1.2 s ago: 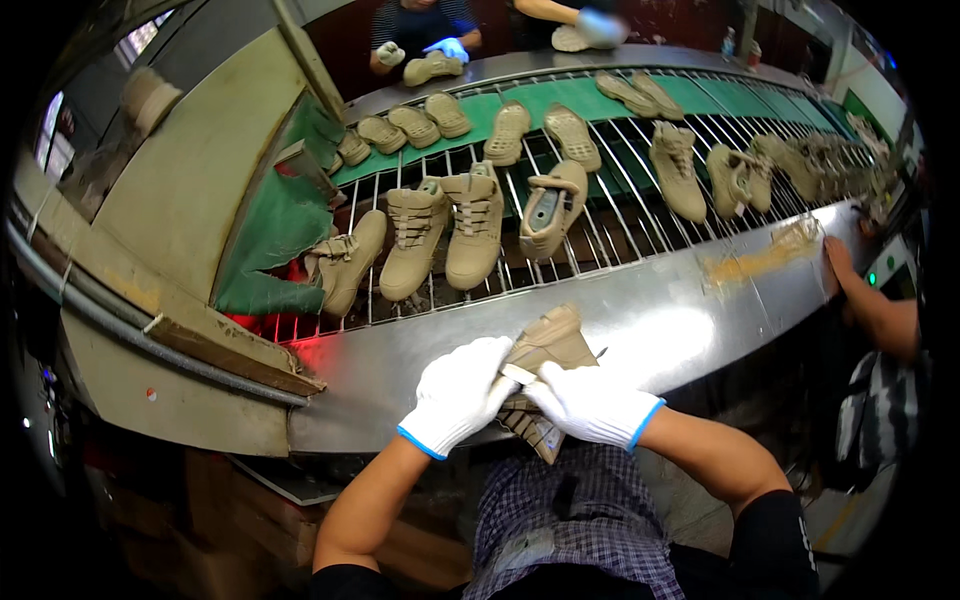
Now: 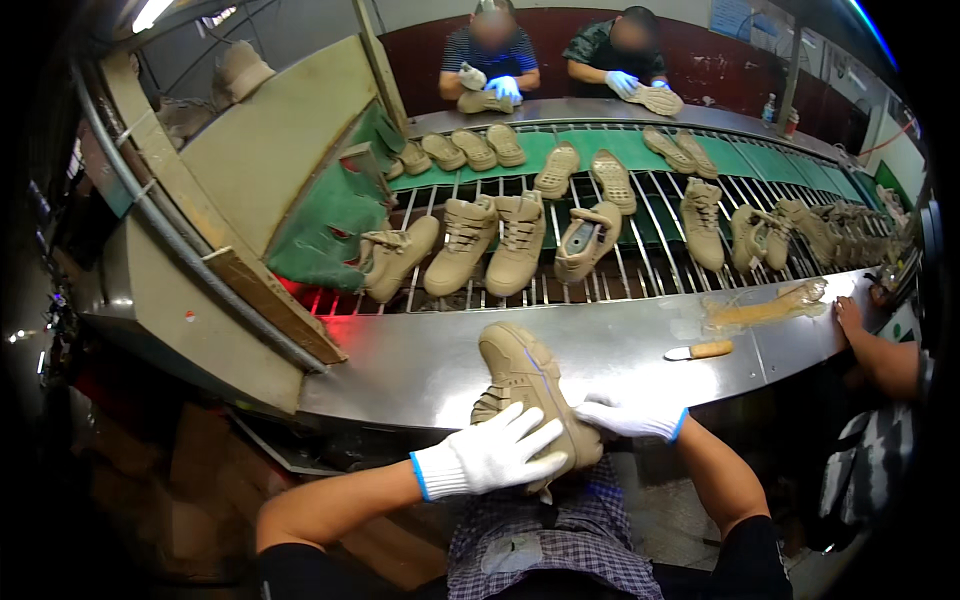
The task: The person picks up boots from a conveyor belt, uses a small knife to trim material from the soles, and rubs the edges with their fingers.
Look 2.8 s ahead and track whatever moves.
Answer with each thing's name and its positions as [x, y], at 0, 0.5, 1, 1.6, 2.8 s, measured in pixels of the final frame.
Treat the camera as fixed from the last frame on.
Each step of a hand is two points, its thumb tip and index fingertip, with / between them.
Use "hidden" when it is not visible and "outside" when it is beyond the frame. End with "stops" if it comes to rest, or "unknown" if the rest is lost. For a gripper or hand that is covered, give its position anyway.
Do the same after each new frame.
tan lace-up boot: [533, 402] [534, 398] [520, 400] [558, 349] [536, 400]
left hand: [532, 467]/[565, 452] [538, 473]/[572, 461] [532, 467]/[562, 453] [534, 394]/[532, 323] [542, 464]/[562, 423]
right hand: [579, 402]/[586, 406] [528, 358]/[543, 357] [506, 353]/[512, 337] [591, 346]/[583, 291] [584, 416]/[576, 387]

